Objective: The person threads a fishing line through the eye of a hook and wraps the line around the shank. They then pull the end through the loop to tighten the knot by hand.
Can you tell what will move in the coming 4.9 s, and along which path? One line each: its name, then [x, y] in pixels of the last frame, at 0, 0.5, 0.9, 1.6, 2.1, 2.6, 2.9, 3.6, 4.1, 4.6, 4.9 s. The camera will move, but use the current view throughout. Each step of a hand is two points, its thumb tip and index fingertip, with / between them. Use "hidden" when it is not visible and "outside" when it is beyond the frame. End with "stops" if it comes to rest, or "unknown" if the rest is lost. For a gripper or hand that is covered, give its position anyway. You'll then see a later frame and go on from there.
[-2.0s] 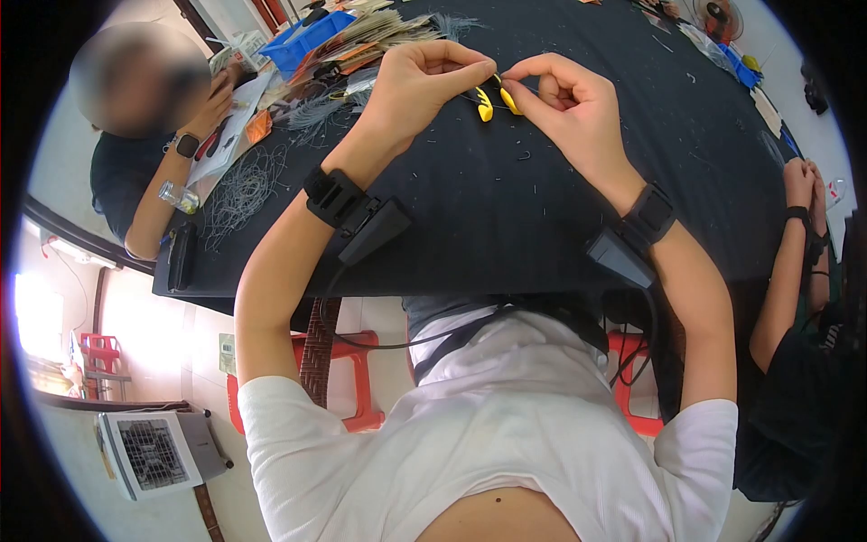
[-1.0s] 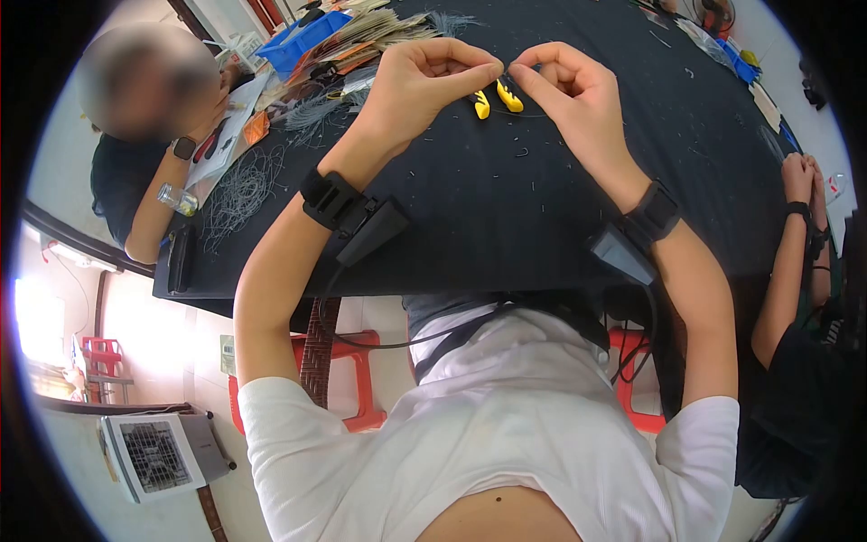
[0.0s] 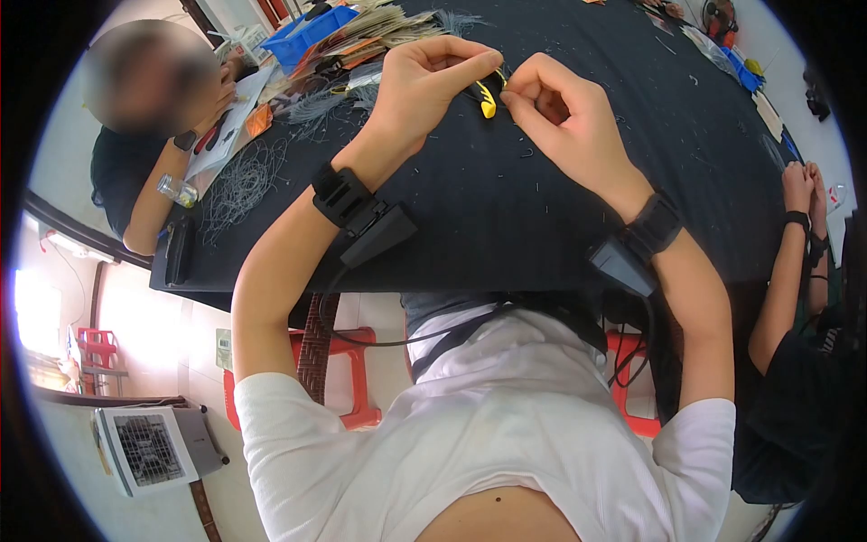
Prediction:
small metal fishing hook: [503, 65] [519, 72] [526, 75] [507, 72] [527, 82] [504, 67] [524, 94] [501, 69] [528, 96] [504, 67] [504, 73]
thin gray fishing line: [503, 84] [521, 68] [532, 90] [504, 85] [528, 77] [499, 89] [526, 80] [497, 92] [528, 78] [499, 93] [504, 78]
left hand: [488, 62]/[494, 55] [508, 78]/[512, 76] [513, 81]/[516, 77] [498, 70]/[501, 66] [512, 84]/[516, 84] [491, 67]/[493, 64] [507, 96]/[508, 92] [487, 70]/[490, 68] [513, 98]/[514, 95] [490, 69]/[492, 68] [492, 76]/[494, 74]
right hand: [513, 100]/[518, 97] [532, 67]/[529, 60] [532, 73]/[530, 67] [517, 93]/[524, 85] [533, 75]/[533, 70] [505, 103]/[506, 97] [536, 66]/[539, 58] [501, 110]/[501, 106] [541, 67]/[541, 60] [505, 101]/[496, 103] [517, 87]/[517, 76]

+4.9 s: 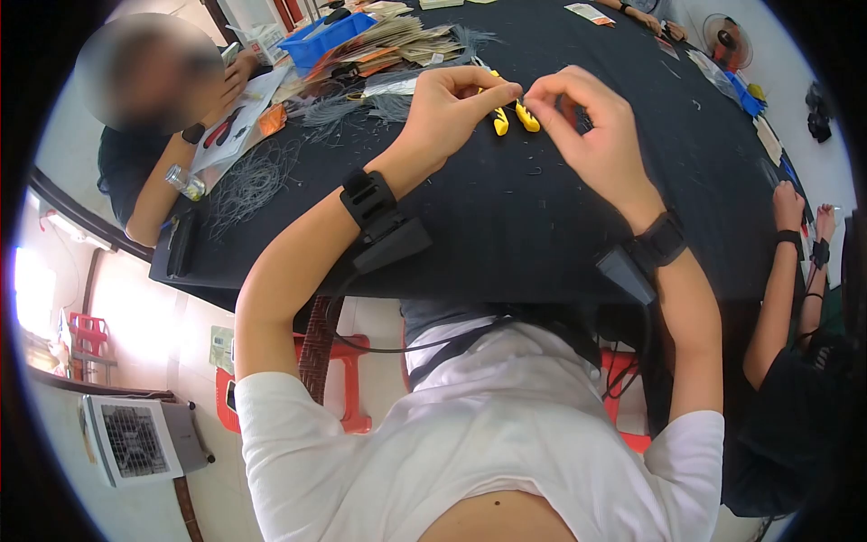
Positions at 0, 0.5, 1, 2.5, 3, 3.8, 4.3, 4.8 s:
small metal fishing hook: [522, 93] [537, 100] [520, 89] [519, 81] [515, 74] [519, 100] [517, 115] [497, 147]
thin gray fishing line: [523, 99] [540, 104] [515, 112] [501, 112] [494, 129] [517, 106] [516, 118] [469, 107]
left hand: [511, 96]/[512, 94] [522, 103]/[525, 102] [508, 89]/[511, 89] [497, 71]/[508, 75] [496, 63]/[504, 72] [512, 84]/[514, 93] [508, 105]/[501, 97] [433, 53]/[426, 46]
right hand: [535, 108]/[536, 98] [543, 100]/[541, 94] [517, 126]/[517, 128] [511, 126]/[506, 130] [501, 146]/[494, 148] [525, 113]/[515, 112] [519, 121]/[514, 125] [502, 146]/[501, 150]

